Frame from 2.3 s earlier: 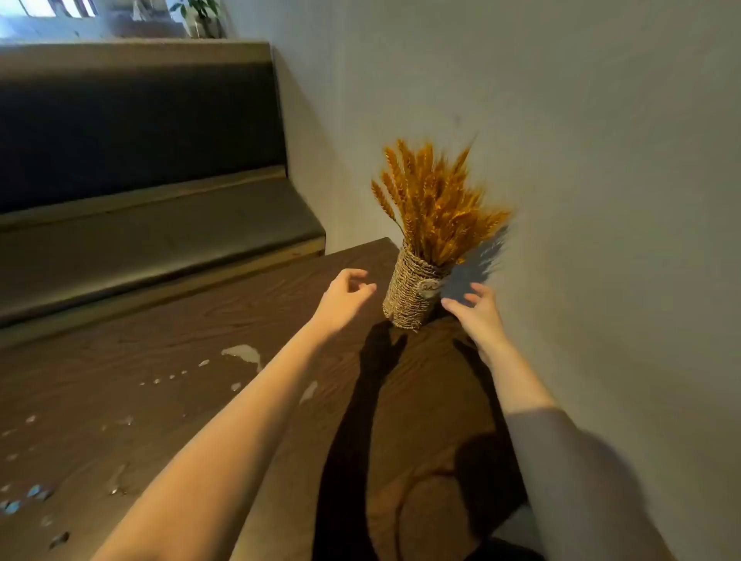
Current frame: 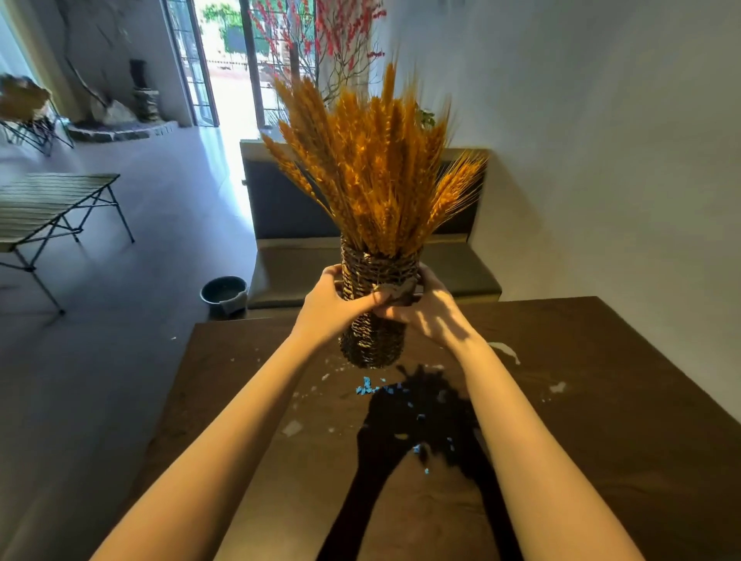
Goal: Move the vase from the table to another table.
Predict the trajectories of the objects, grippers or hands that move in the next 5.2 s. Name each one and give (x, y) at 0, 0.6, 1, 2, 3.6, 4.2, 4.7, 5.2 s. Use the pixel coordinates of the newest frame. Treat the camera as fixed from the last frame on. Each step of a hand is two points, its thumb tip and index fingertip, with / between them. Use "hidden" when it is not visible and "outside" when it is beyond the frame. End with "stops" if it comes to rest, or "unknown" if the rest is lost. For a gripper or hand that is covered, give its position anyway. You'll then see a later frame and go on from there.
woven vase with dried wheat: (380, 268) (181, 264) (131, 255) outside outside outside outside outside
left hand: (378, 296)/(344, 269) (208, 292)/(209, 259) (158, 280)/(164, 246) (18, 182)/(31, 166) outside outside outside outside

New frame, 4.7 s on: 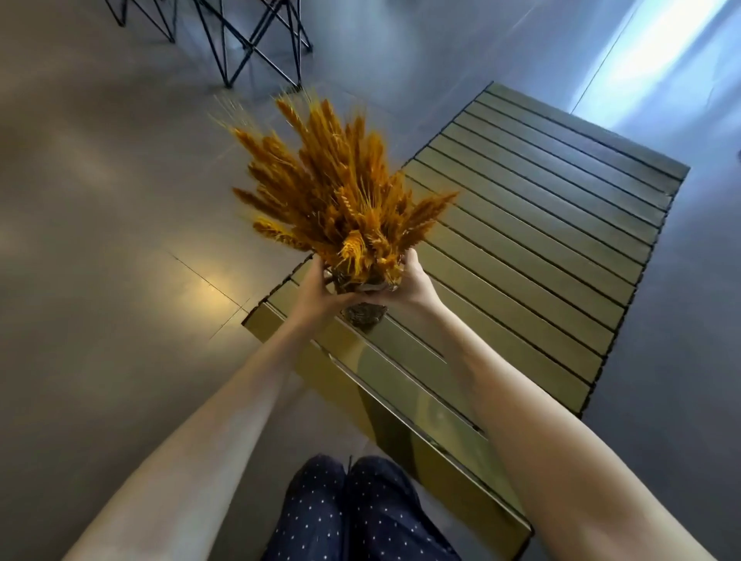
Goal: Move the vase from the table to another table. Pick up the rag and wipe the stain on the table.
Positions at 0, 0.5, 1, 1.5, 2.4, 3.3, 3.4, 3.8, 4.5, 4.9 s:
woven vase with dried wheat: (360, 272) (355, 260) (400, 253) hidden hidden hidden hidden hidden hidden hidden
left hand: (365, 296)/(338, 255) (376, 296)/(361, 299) outside unknown
right hand: (351, 305)/(392, 247) (466, 262)/(474, 243) outside unknown

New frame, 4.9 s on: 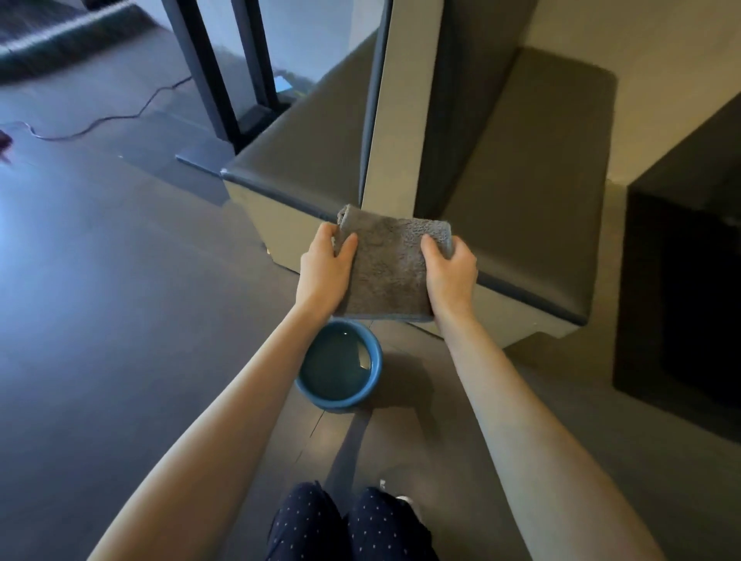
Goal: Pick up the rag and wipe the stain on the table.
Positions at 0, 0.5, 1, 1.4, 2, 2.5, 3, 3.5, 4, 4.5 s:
grey folded rag: (388, 265) outside hidden hidden outside outside outside outside outside outside
left hand: (353, 226)/(348, 226) outside unknown
right hand: (427, 234)/(423, 235) outside unknown

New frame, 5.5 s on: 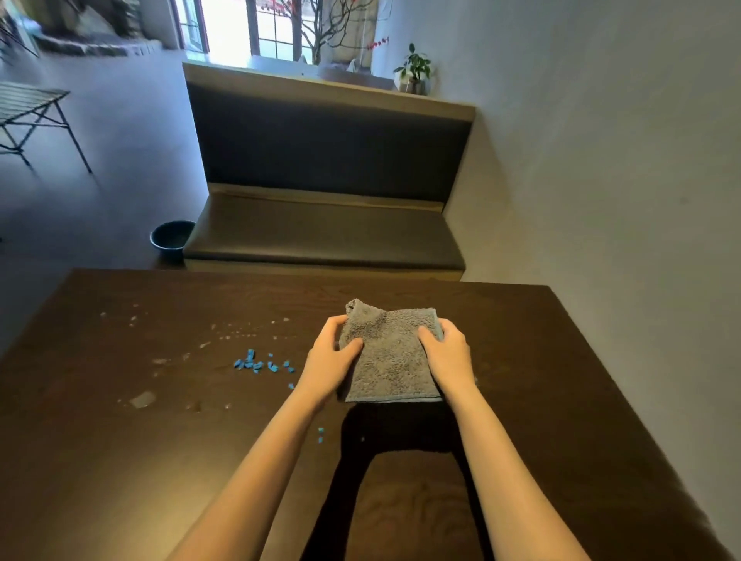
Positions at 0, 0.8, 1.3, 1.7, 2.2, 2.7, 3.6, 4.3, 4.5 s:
grey folded rag: (391, 353) (577, 364) (575, 341) (570, 342) (566, 334) (542, 299) (549, 308) (445, 310) (428, 319)
left hand: (360, 336)/(359, 318) (549, 353)/(545, 329) (556, 339)/(546, 320) (568, 347)/(556, 326) (577, 337)/(559, 320) (545, 304)/(535, 286) (547, 306)/(535, 288) (441, 311)/(426, 293) (423, 318)/(408, 310)
right hand: (421, 324)/(419, 332) (603, 341)/(596, 339) (598, 330)/(597, 319) (572, 346)/(575, 326) (564, 353)/(573, 334) (545, 302)/(549, 286) (546, 306)/(554, 292) (441, 307)/(447, 289) (425, 319)/(432, 300)

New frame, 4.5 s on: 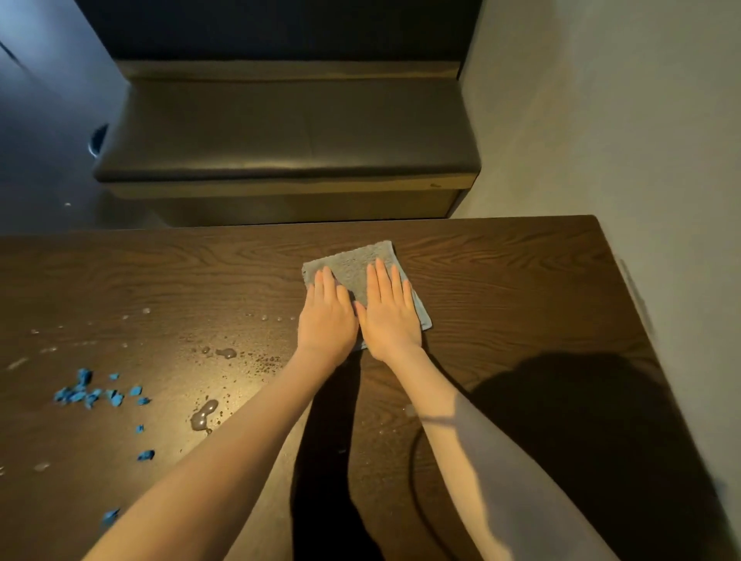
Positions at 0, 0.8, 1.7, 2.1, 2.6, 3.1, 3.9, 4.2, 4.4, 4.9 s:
grey folded rag: (365, 294) (474, 274) (415, 368) (434, 431) (542, 356) (621, 391) (504, 476) (552, 470) (619, 480) outside
left hand: (352, 297)/(335, 278) (471, 272)/(456, 238) (417, 384)/(403, 335) (438, 460)/(414, 420) (556, 367)/(534, 324) (641, 409)/(622, 363) (502, 498)/(491, 438) (561, 492)/(550, 433) (635, 501)/(623, 443) outside
right hand: (357, 296)/(374, 260) (471, 274)/(489, 244) (421, 378)/(435, 333) (439, 464)/(459, 416) (552, 365)/(567, 327) (629, 400)/(655, 367) (503, 491)/(540, 454) (561, 486)/(598, 451) (622, 495)/(663, 465) outside

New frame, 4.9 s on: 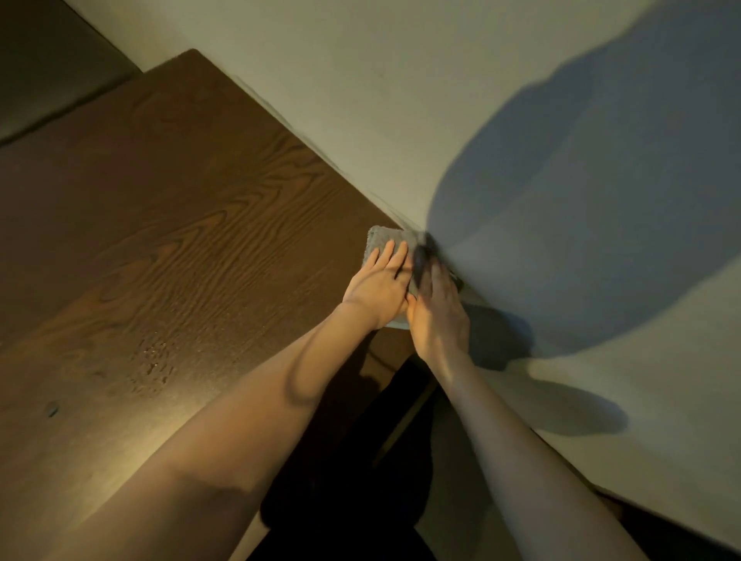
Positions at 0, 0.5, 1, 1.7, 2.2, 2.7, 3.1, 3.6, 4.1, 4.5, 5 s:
grey folded rag: (405, 273) (391, 331) (288, 404) (293, 253) (287, 246) (292, 245) (285, 245) (97, 260) (119, 280) outside (2, 309)
left hand: (412, 290)/(412, 253) (391, 351)/(394, 308) (280, 426)/(274, 372) (287, 266)/(275, 225) (263, 242)/(227, 236) (258, 237)/(258, 232) (166, 255)/(188, 258) outside outside outside outside
right hand: (413, 296)/(430, 260) (389, 350)/(420, 316) (284, 419)/(316, 370) (290, 270)/(305, 225) (285, 253)/(292, 224) (254, 269)/(281, 216) (247, 247)/(266, 212) (50, 280)/(53, 237) (78, 291)/(90, 247) outside outside

